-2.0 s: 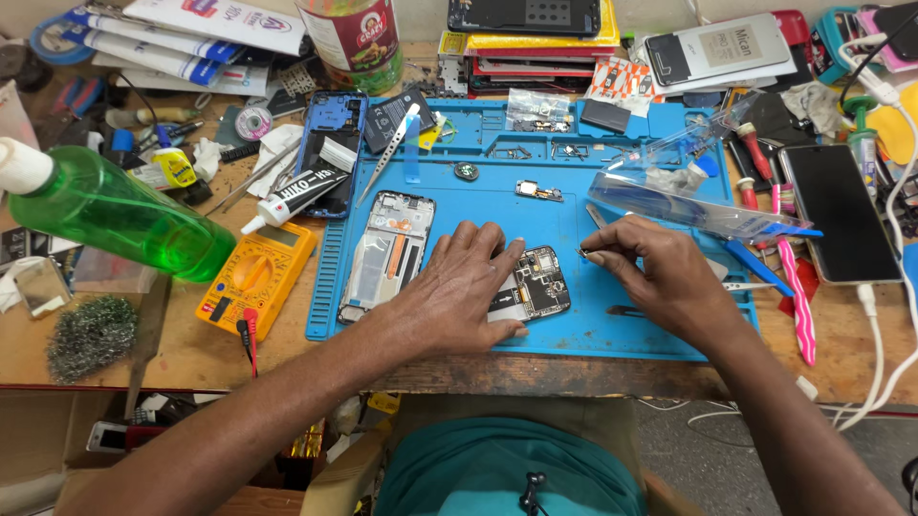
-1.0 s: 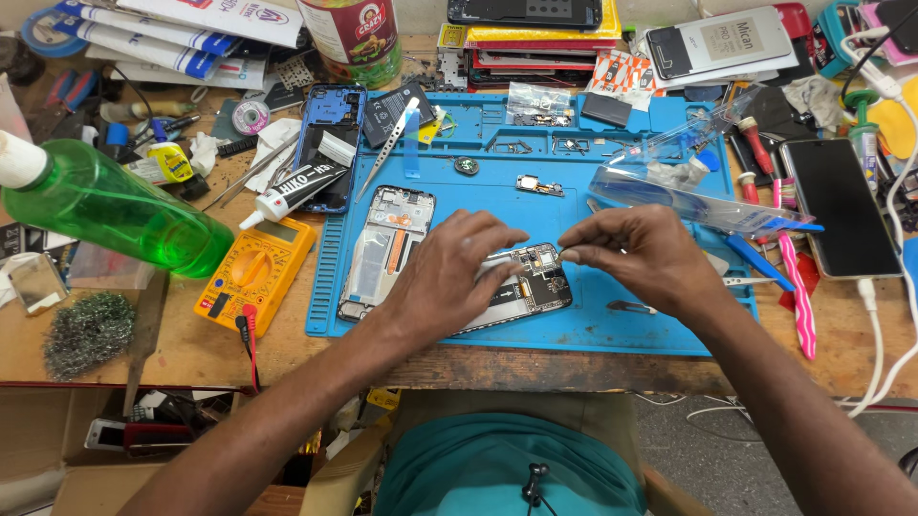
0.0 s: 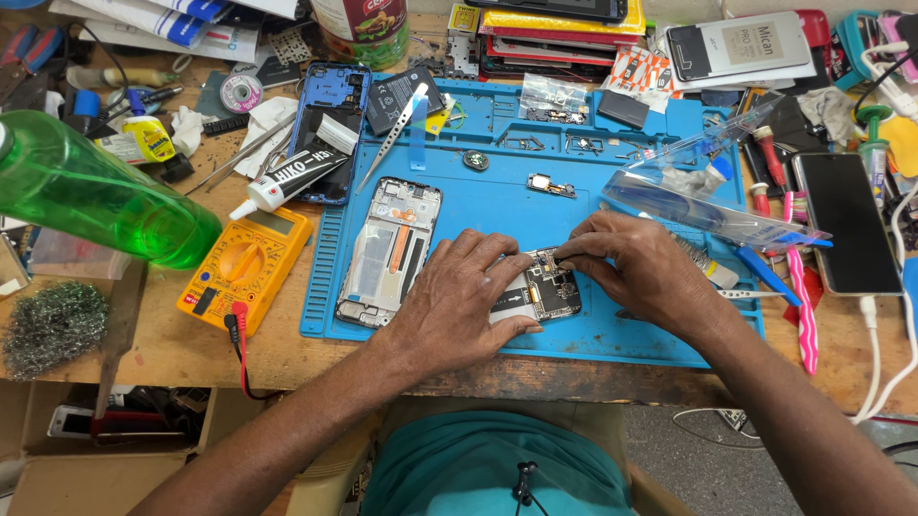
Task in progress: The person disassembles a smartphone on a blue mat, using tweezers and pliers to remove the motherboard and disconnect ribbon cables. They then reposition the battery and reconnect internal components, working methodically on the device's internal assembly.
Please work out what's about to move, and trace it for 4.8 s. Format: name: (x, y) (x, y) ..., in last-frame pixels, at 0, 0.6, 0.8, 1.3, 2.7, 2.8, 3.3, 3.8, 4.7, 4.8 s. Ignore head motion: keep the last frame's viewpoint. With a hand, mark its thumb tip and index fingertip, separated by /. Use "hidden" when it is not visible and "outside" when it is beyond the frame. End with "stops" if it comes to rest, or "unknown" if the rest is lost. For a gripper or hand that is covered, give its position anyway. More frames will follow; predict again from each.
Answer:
tiny camera module: (554, 259) (555, 259) (556, 259) (556, 263) (555, 263) (554, 265) (553, 274) (553, 278) (584, 252) (588, 249)
right hand: (570, 267)/(560, 251) (570, 268)/(562, 253) (569, 267)/(563, 253) (571, 267)/(563, 257) (569, 267)/(565, 255) (566, 268)/(564, 255) (561, 271)/(559, 255) (560, 276)/(558, 259) (594, 277)/(592, 264) (629, 294)/(622, 278)

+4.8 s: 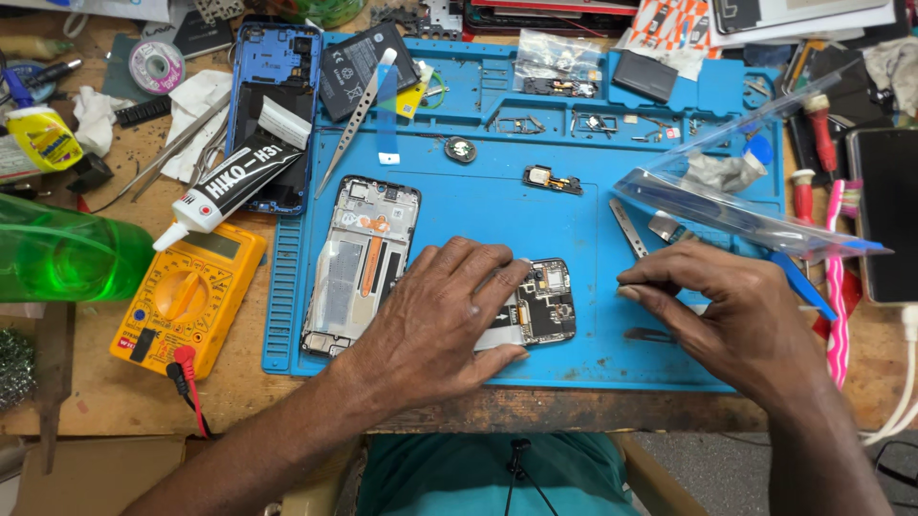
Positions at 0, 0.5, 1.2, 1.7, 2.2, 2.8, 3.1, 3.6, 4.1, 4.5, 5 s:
smartphone chassis with black ribbon cable: (489, 308) (496, 305) (523, 305) (508, 304) (502, 296) (504, 294) (500, 292) (500, 293) (506, 298) (502, 299) (496, 298)
black phone motherboard: (546, 301) (558, 307) (586, 310) (572, 312) (566, 306) (567, 303) (564, 301) (564, 301) (569, 306) (566, 306) (561, 285)
perforated steel tweezers: (756, 304) (756, 304) (725, 302) (755, 311) (666, 302) (665, 303) (657, 281) (659, 279) (672, 303) (709, 280) (772, 305)
tiny camera module: (593, 243) (618, 230) stops
left hand: (517, 360)/(516, 267) (516, 359)/(529, 270) (551, 358)/(570, 270) (534, 352)/(566, 298) (532, 350)/(561, 292) (532, 348)/(557, 292) (527, 350)/(556, 293) (531, 347)/(557, 292) (529, 352)/(563, 293) (532, 353)/(557, 266) (519, 296)/(539, 255)
right hand: (640, 302)/(632, 284) (673, 392)/(640, 334) (822, 360)/(776, 300) (680, 321)/(694, 300) (617, 302)/(607, 284) (612, 302)/(604, 284) (606, 292)/(600, 275) (602, 288)/(600, 275) (615, 299)/(614, 288) (638, 284)/(647, 268) (714, 309)/(698, 295)

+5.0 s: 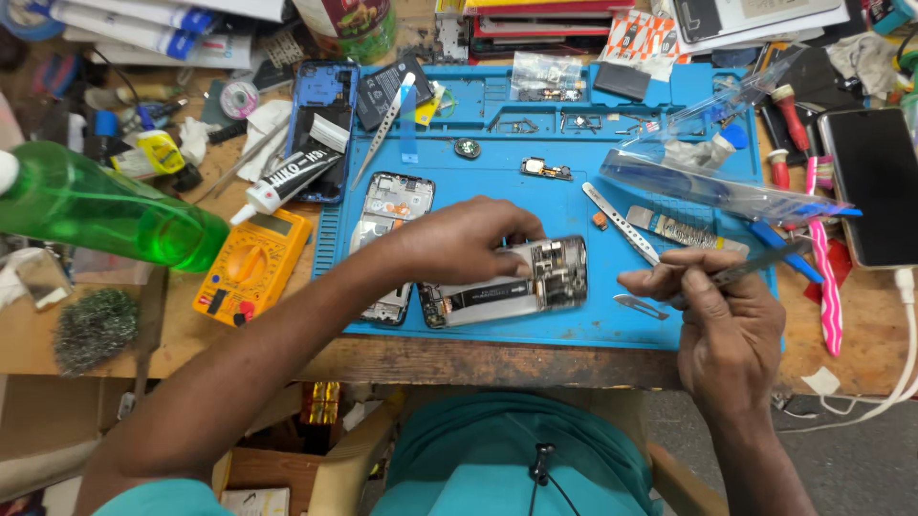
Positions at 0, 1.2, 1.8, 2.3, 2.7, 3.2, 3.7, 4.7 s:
smartphone chassis with black ribbon cable: (503, 284) (567, 304) (565, 310) (547, 318) (544, 315) (544, 313) (548, 316) (541, 322)
black phone motherboard: (559, 271) (558, 238) (561, 244) (555, 254) (546, 253) (546, 253) (548, 255) (599, 264)
perforated steel tweezers: (739, 271) (566, 308) (683, 244) (736, 281) (682, 279) (680, 270) (675, 258) (719, 241)
left hand: (522, 280)/(541, 248) (564, 267)/(560, 228) (562, 262)/(559, 229) (560, 266)/(546, 227) (554, 264)/(542, 222) (550, 269)/(539, 221) (557, 287)/(539, 221) (551, 294)/(540, 222)
right hand: (684, 275)/(668, 264) (585, 272)/(580, 235) (688, 250)/(668, 228) (681, 266)/(663, 258) (617, 283)/(615, 265) (622, 275)/(618, 264) (627, 268)/(629, 248) (643, 261)/(657, 235)

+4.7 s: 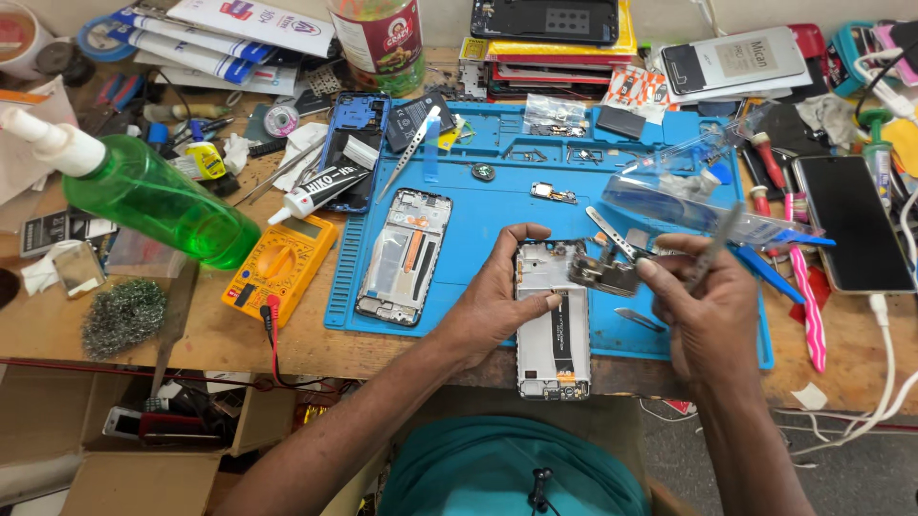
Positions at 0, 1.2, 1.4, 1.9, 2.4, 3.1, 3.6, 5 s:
smartphone chassis with black ribbon cable: (552, 321) (540, 326) (540, 326) (540, 326) (540, 326) (535, 308) (529, 303) (517, 302)
black phone motherboard: (604, 272) (557, 268) (557, 269) (556, 268) (487, 200) (482, 206) stops
perforated steel tweezers: (710, 254) (586, 302) (581, 306) (589, 296) (577, 329) (560, 375) (631, 383) (642, 346)
left hand: (560, 300)/(550, 236) (569, 274)/(557, 266) (570, 281)/(559, 269) (565, 276)/(558, 268) (485, 200)/(477, 168) (496, 305)/(478, 249) (558, 333)/(521, 237) (542, 353)/(553, 285)
right hand: (644, 271)/(655, 250) (592, 299)/(604, 260) (586, 297)/(602, 259) (586, 292)/(616, 252) (616, 321)/(628, 283) (542, 385)/(587, 307) (610, 384)/(623, 330) (601, 338)/(596, 315)

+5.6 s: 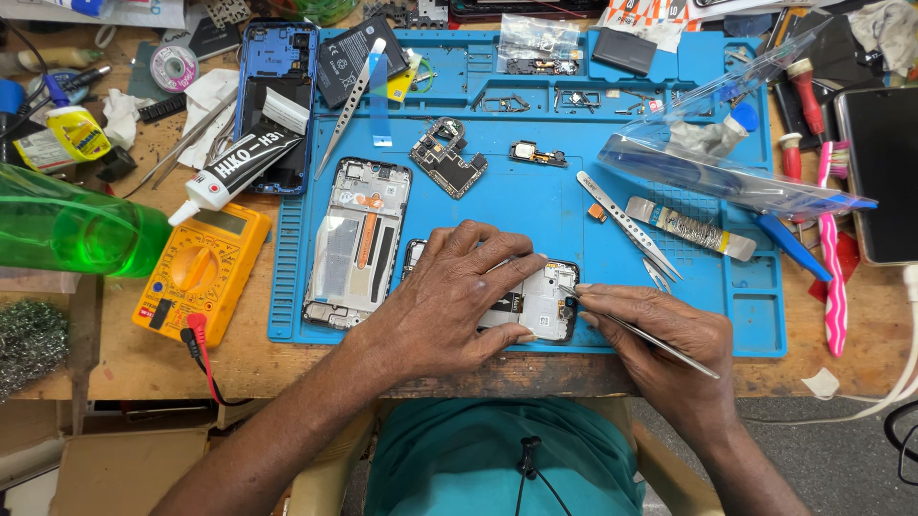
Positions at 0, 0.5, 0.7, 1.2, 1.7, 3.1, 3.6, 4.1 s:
perforated steel tweezers: (641, 333) (656, 366) (685, 331) (645, 328) (645, 324) (637, 304) (644, 262) (621, 308)
right hand: (592, 322)/(585, 299) (605, 307)/(595, 295) (630, 294)/(627, 282) (601, 316)/(588, 294) (599, 316)/(588, 293) (593, 301)/(579, 289) (588, 283)/(587, 272) (581, 293)/(578, 285)

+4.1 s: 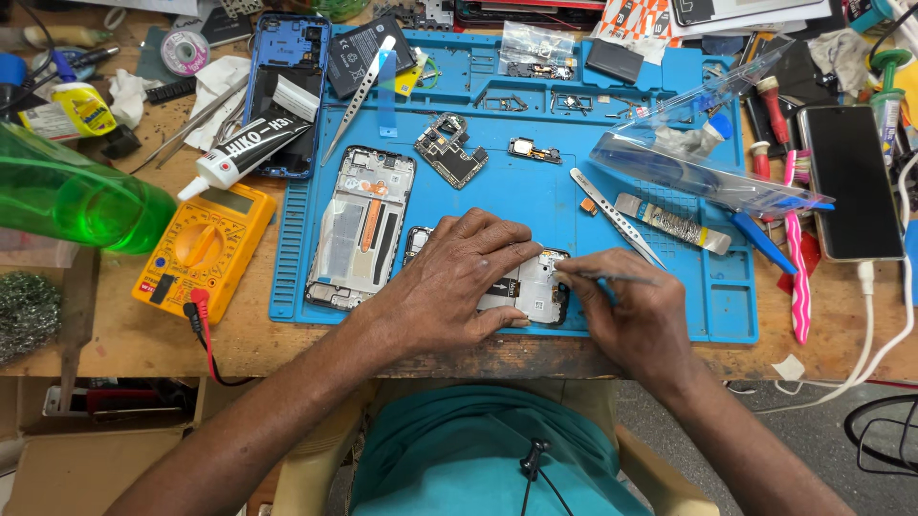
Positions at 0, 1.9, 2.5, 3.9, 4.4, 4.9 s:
perforated steel tweezers: (610, 277) (691, 299) stops
blue-handled cutting pliers: (760, 229) (818, 350) (684, 421) (621, 256) (617, 242) (613, 239)
left hand: (518, 328)/(535, 249) (572, 377)/(588, 300) (574, 401)/(586, 334) (493, 311)/(499, 235) stops
right hand: (569, 272)/(567, 264) (813, 398)/(817, 369) (655, 464)/(623, 356) (614, 291)/(612, 234) (610, 270)/(605, 214) (605, 267)/(609, 216)

